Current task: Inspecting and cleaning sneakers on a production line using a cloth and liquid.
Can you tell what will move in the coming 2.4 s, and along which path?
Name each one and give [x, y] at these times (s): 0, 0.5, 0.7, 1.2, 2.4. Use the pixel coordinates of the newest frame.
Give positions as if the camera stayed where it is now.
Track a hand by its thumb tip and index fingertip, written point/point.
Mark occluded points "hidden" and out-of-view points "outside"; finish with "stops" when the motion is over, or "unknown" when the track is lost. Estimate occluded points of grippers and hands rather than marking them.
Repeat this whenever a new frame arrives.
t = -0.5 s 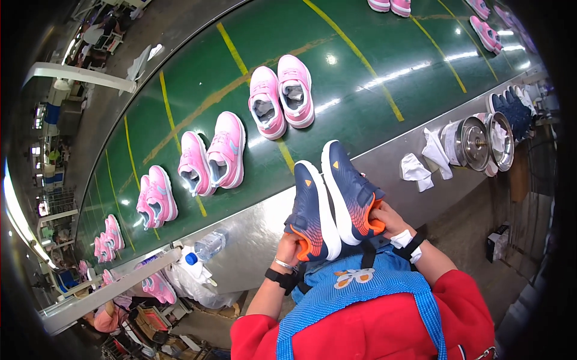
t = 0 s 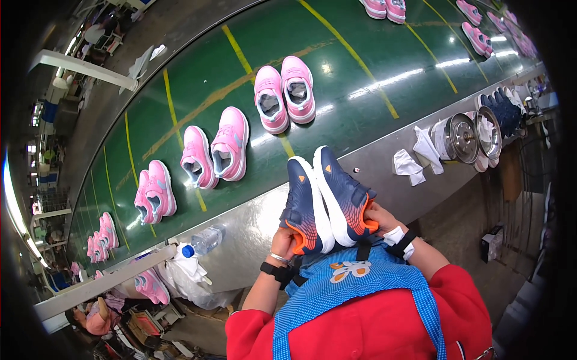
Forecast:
navy and orange sneaker: [307, 207] [287, 211] [281, 216] stops
navy and orange sneaker: [343, 197] [344, 196] [332, 195] [351, 220] [347, 226]
small white cloth: [486, 130] [486, 130] [486, 130] [478, 132] [341, 224]
left hand: [295, 229]/[298, 212] [287, 235]/[265, 215] [322, 239]/[301, 211] [345, 253]/[334, 227] [352, 265]/[336, 231]
right hand: [361, 214]/[350, 206] [353, 215]/[345, 206] [346, 218]/[337, 208] [484, 135]/[481, 126] [343, 228]/[344, 223]

